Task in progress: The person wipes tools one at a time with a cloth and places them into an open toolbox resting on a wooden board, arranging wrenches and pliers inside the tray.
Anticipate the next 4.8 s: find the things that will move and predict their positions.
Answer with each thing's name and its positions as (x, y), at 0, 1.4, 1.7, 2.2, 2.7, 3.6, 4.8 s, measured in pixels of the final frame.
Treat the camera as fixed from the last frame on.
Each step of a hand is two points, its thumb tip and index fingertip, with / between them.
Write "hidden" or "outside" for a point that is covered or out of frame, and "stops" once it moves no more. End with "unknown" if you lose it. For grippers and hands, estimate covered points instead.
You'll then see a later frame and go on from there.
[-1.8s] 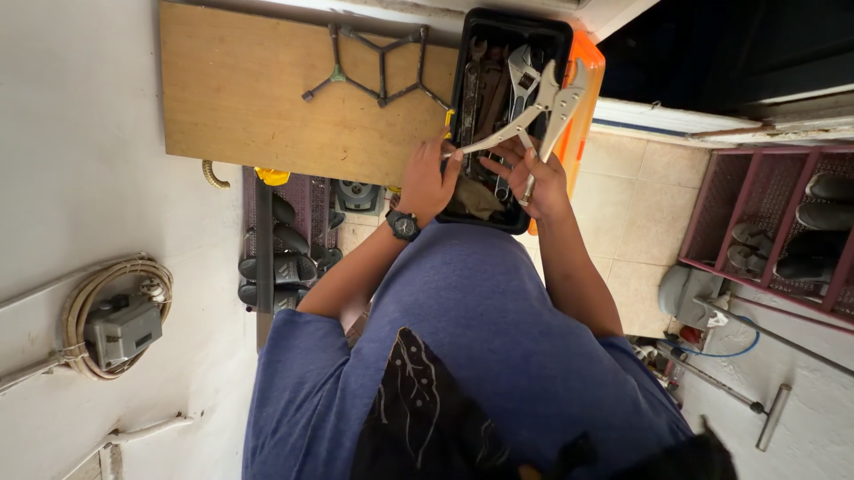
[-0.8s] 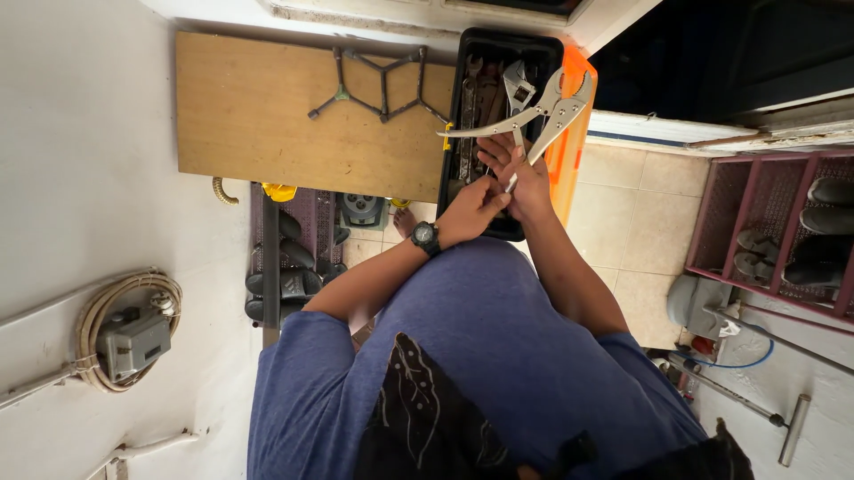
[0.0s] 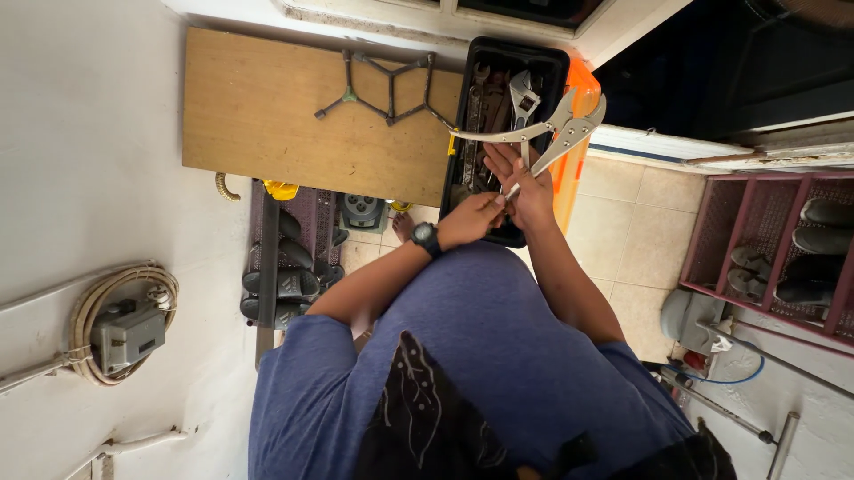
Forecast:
silver locking pliers: (550, 137) (536, 145) (526, 146) (449, 149) (426, 149) (421, 131) (488, 175)
olive-brown wiping cloth: (478, 213) (478, 213) (478, 213) (478, 213) (464, 193) (407, 160) (494, 160)
left hand: (506, 201)/(510, 212) (494, 193)/(497, 188) (486, 174)/(486, 165) (445, 143)/(468, 142) (417, 141)/(442, 136) (411, 126)/(443, 134) (484, 180)/(488, 170)
right hand: (519, 157)/(510, 137) (525, 161)/(515, 143) (540, 153)/(502, 147) (500, 173)/(503, 157) (485, 197)/(485, 186) (428, 188)/(422, 174) (509, 181)/(507, 166)

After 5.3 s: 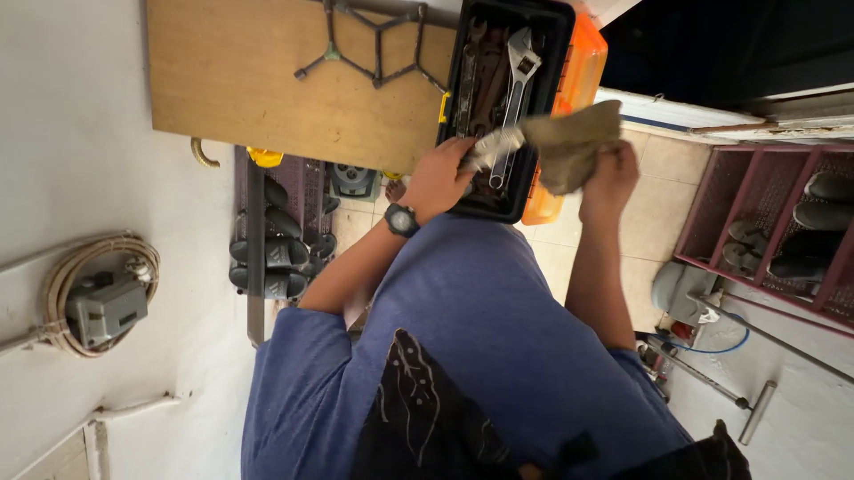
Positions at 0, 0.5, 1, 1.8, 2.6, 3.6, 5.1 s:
silver locking pliers: (488, 151) (509, 145) (505, 144) (524, 148) (503, 98) stops
olive-brown wiping cloth: (574, 141) (501, 108) (499, 99) (480, 119) (372, 124) (420, 141) (537, 140)
left hand: (476, 166)/(477, 147) (507, 176)/(511, 175) (499, 172)/(499, 178) (503, 157)/(492, 138) (350, 118)/(353, 112) (414, 135)/(413, 126) (408, 92)/(408, 86)
right hand: (605, 145)/(599, 140) (530, 117)/(538, 100) (645, 82)/(659, 75) (514, 185)/(514, 160) (483, 133)/(518, 97) (485, 130)/(489, 103) (539, 159)/(552, 138)

